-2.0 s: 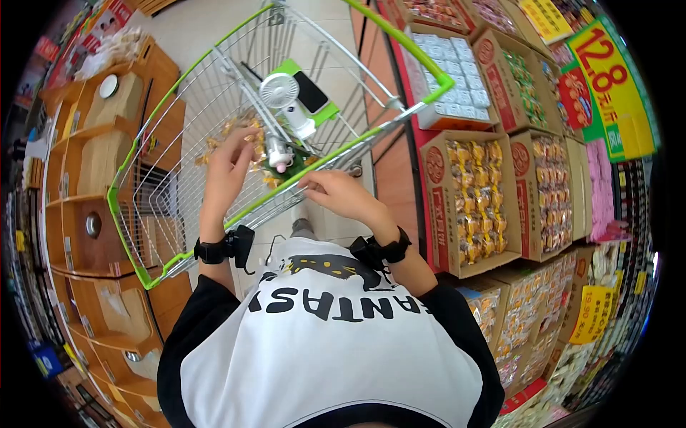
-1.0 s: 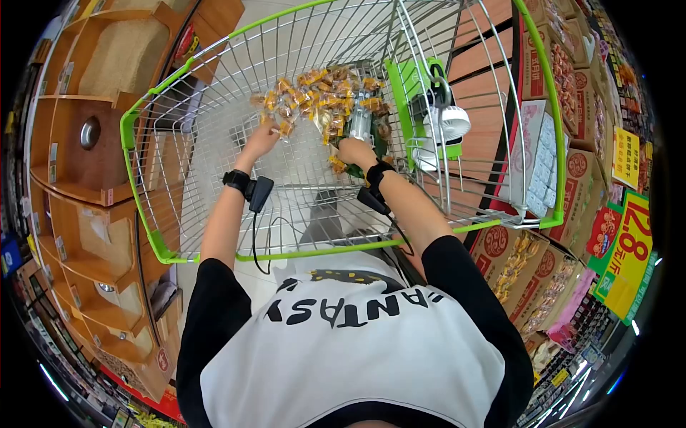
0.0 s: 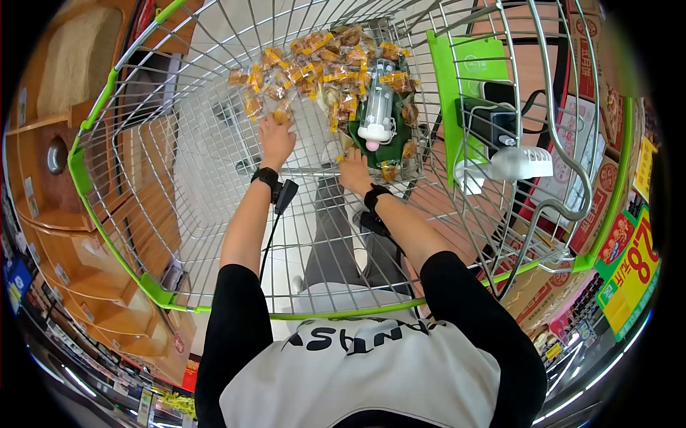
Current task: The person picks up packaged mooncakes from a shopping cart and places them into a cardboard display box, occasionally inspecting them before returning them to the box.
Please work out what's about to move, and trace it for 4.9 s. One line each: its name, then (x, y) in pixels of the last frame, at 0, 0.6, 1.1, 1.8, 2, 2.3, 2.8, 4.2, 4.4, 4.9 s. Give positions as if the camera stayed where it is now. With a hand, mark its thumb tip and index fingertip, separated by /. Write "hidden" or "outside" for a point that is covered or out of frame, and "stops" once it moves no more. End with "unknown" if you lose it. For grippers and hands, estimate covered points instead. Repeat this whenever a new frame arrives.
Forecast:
yellow-wrapped mooncake: (281, 116) (308, 156) (318, 201) (517, 368) (518, 362) (527, 353) (532, 346) (549, 290) (543, 281) (540, 266)
yellow-wrapped mooncake: (344, 156) (328, 139) (379, 209) (524, 371) (525, 368) (523, 372) (517, 370) (539, 314) (536, 299) (533, 283)
left hand: (290, 132)/(291, 117) (314, 137)/(313, 142) (296, 189)/(321, 165) (504, 374)/(537, 357) (511, 369)/(538, 351) (523, 360)/(540, 349) (530, 354)/(548, 339) (549, 291)/(557, 295) (544, 281)/(550, 287) (541, 269)/(546, 274)
right hand: (344, 174)/(345, 168) (324, 144)/(328, 144) (363, 227)/(375, 209) (519, 373)/(547, 354) (519, 374)/(546, 350) (511, 381)/(541, 357) (507, 375)/(532, 361) (535, 314)/(543, 316) (530, 302)/(540, 300) (526, 287)/(535, 285)

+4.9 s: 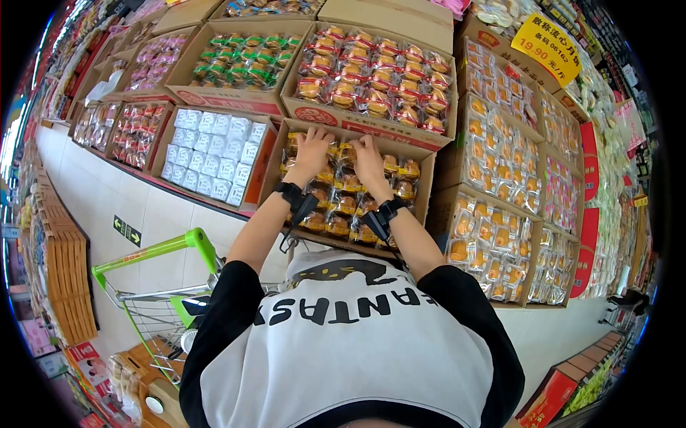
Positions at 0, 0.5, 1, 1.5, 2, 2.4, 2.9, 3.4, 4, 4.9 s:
left hand: (322, 153)/(330, 133) (319, 162)/(331, 142) (321, 167)/(332, 147) (292, 185)/(295, 174) (307, 250)/(308, 238) (293, 320)/(289, 309) (272, 353)/(266, 345) (236, 396)/(225, 391) (230, 405)/(224, 402) (249, 348)/(246, 344)
right hand: (360, 159)/(354, 141) (360, 158)/(359, 144) (360, 158)/(359, 147) (392, 153)/(391, 147) (352, 229)/(348, 222) (315, 294)/(311, 289) (298, 332)/(293, 328) (273, 370)/(270, 365) (247, 399)/(243, 395) (242, 342)/(236, 333)

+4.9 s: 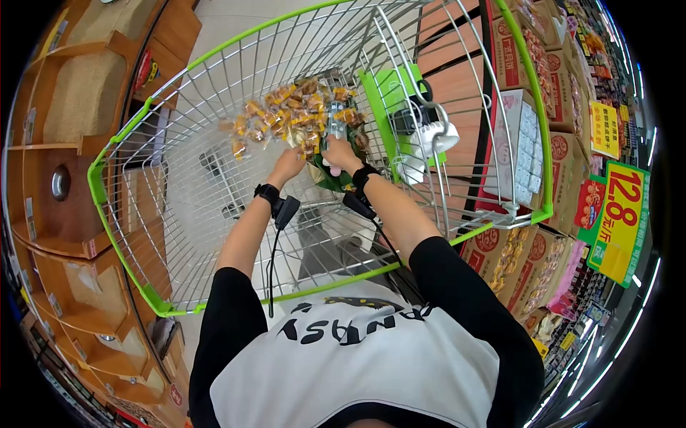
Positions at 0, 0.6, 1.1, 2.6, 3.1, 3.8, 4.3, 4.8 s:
yellow-wrapped mooncake: hidden (301, 149) (295, 155) (312, 175) (474, 290) (522, 307) (540, 300) (545, 297)
yellow-wrapped mooncake: hidden hidden hidden (346, 259) (485, 322) (518, 314) (524, 327) (521, 334)
left hand: (303, 158)/(302, 149) (306, 156)/(301, 144) (302, 156)/(300, 150) (314, 199)/(289, 152) (477, 299)/(479, 260) (526, 304)/(530, 293) (547, 297)/(549, 287) (538, 304)/(549, 289)
right hand: (322, 151)/(327, 139) (298, 151)/(305, 140) (299, 151)/(297, 153) (360, 257)/(350, 246) (473, 341)/(493, 312) (510, 319)/(527, 309) (518, 335)/(531, 321) (521, 338)/(529, 327)

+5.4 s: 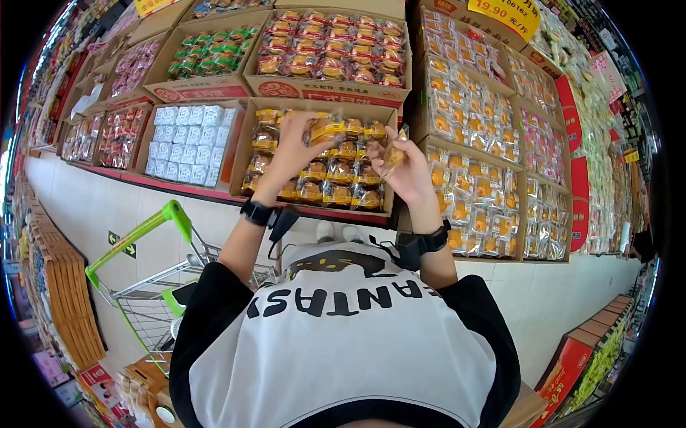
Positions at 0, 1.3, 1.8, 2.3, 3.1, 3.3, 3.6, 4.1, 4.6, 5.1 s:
yellow-wrapped mooncake: (326, 131) (350, 124) (349, 123) stops
yellow-wrapped mooncake: (396, 153) (373, 123) (371, 123) (374, 124) (374, 127) (371, 125) (380, 128) stops
left hand: (329, 141)/(318, 115) (338, 135)/(343, 121) (341, 144)/(350, 124) (347, 151)/(359, 129) (335, 149)/(344, 138) (335, 149)/(339, 139) (341, 140)/(341, 132) (333, 135)/(336, 125) (339, 138)/(341, 128) (343, 139)/(338, 126)
right hand: (396, 139)/(387, 124) (383, 127)/(374, 110) (376, 130)/(376, 115) (374, 133)/(374, 116) (370, 145)/(375, 119) (368, 148)/(374, 120) (356, 139)/(356, 113) (356, 123)/(354, 106) (351, 130)/(352, 109) (348, 130)/(351, 109)

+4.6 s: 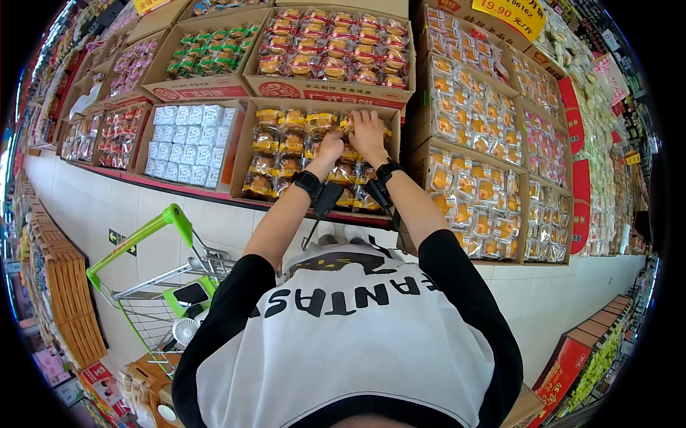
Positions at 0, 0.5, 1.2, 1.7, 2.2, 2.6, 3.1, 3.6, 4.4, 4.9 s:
yellow-wrapped mooncake: (384, 131) (385, 131) (384, 131) (384, 130) (385, 131) (385, 132) (371, 128) stops
left hand: (340, 140)/(343, 128) (345, 140)/(339, 127) (347, 140)/(335, 129) (344, 133)/(344, 126) (354, 135)/(358, 128) (354, 134)/(358, 124) (352, 136)/(352, 122) (358, 138)/(352, 124) (353, 135)/(349, 123) (341, 146)/(348, 141)
right hand: (353, 131)/(354, 110) (350, 131)/(353, 109) (352, 132)/(354, 111) (353, 132)/(354, 111) (357, 132)/(357, 111) (357, 131)/(355, 113) (365, 130)/(369, 109) (366, 147)/(372, 120) (366, 147)/(377, 119) (396, 120)/(406, 98)

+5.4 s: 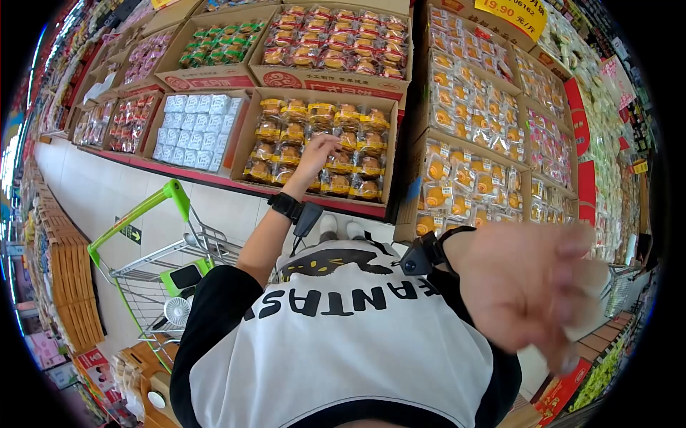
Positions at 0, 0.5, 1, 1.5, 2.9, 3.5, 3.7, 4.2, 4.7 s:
left hand: (332, 139)/(340, 137) (352, 134)/(353, 112) (356, 135)/(358, 110) (333, 132)/(322, 114) (253, 250)/(254, 238) (219, 298)/(217, 287) (193, 339)/(189, 329) (195, 378)/(192, 372) (235, 327)/(239, 325)
right hand: (542, 328)/(563, 319) (544, 395)/(552, 403) (542, 394)/outside (535, 354)/(573, 377) (395, 155)/(384, 140) (232, 284)/(219, 288) (192, 332)/(182, 336) (210, 378)/(207, 377) (236, 320)/(239, 311)

